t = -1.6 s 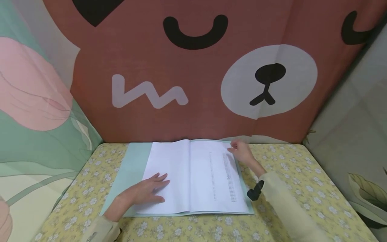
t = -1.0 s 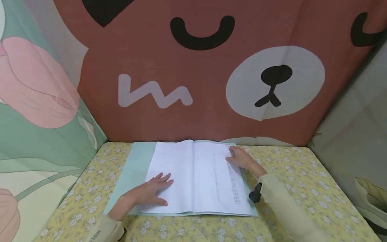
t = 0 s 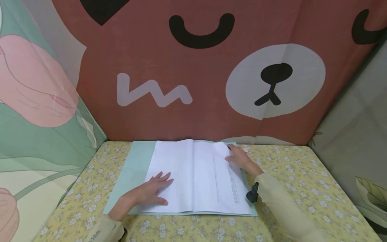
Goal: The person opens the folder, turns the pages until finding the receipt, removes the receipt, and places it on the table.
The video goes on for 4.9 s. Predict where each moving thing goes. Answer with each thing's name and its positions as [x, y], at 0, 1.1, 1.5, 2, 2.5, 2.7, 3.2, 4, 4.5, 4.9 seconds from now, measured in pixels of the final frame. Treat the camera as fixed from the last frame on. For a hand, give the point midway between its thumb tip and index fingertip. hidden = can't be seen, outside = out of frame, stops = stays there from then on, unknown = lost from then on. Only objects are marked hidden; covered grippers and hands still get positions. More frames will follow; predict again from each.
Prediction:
right hand: [228, 151] [227, 151] [227, 151] [233, 143] [232, 144] [232, 145] [233, 143] [226, 145] [219, 142] [219, 142]

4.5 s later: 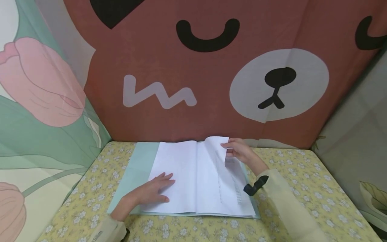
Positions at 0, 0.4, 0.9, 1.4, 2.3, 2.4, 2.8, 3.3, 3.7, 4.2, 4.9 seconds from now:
white printed page: [221, 175] [220, 174] [216, 173] [208, 173] [197, 175] [195, 175] [189, 173] [185, 171] [178, 172] [175, 175] [174, 177]
left hand: [174, 190] [173, 179] [173, 171] [175, 164] [176, 165] [177, 165] [181, 166] [173, 165] [162, 165] [154, 169] [168, 175]
right hand: [222, 144] [223, 143] [217, 141] [208, 142] [197, 141] [197, 141] [195, 140] [194, 134] [204, 136] [217, 140] [232, 143]

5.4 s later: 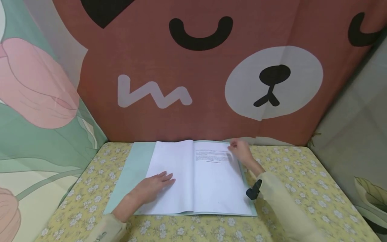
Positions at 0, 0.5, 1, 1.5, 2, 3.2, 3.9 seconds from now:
left hand: [166, 184] [167, 185] [173, 191] unknown

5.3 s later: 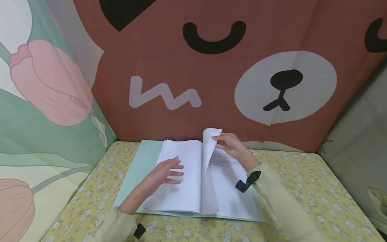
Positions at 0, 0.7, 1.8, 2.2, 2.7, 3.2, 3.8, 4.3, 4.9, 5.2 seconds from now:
white printed page: [209, 170] [189, 174] [185, 169] [185, 171] [186, 173] [187, 173] [184, 175] stops
left hand: [183, 161] [187, 162] [168, 166] [164, 169] [163, 172] [171, 172] [178, 185] [182, 194] stops
right hand: [217, 136] [198, 139] [212, 140] [229, 141] [241, 143] [249, 144] [252, 147] [241, 150] [239, 154] [238, 154]

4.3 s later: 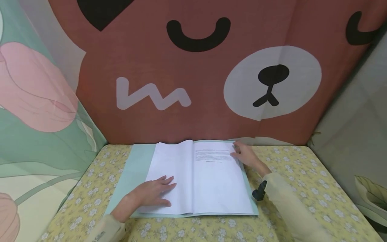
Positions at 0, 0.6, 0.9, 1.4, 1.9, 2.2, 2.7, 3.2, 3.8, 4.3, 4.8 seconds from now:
white printed page: [219, 177] [219, 178] [219, 178] [219, 178] [219, 177] [219, 173] [217, 171] [209, 171] [204, 170] [200, 170] [189, 173]
left hand: [175, 195] [175, 195] [176, 195] [176, 195] [176, 195] [176, 195] [176, 195] [175, 188] [178, 172] [178, 161] [184, 165]
right hand: [233, 148] [232, 151] [231, 152] [230, 152] [233, 144] [236, 141] [226, 140] [219, 137] [214, 137] [205, 139] [196, 141]

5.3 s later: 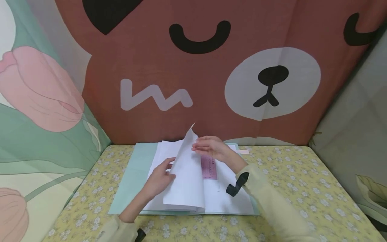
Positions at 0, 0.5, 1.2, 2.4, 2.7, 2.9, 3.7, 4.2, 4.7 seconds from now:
white printed page: [186, 170] [178, 170] [173, 173] stops
pink paper receipt: [208, 164] [208, 164] [208, 164] [208, 164] [208, 164] [208, 164] [204, 158] [204, 156] [208, 155]
left hand: [177, 167] [164, 166] [155, 173] [173, 186] [178, 195] [178, 197] unknown
right hand: [198, 142] [207, 144] [218, 150] [220, 156] [217, 155] [219, 154] [216, 148] [211, 151] [214, 153]

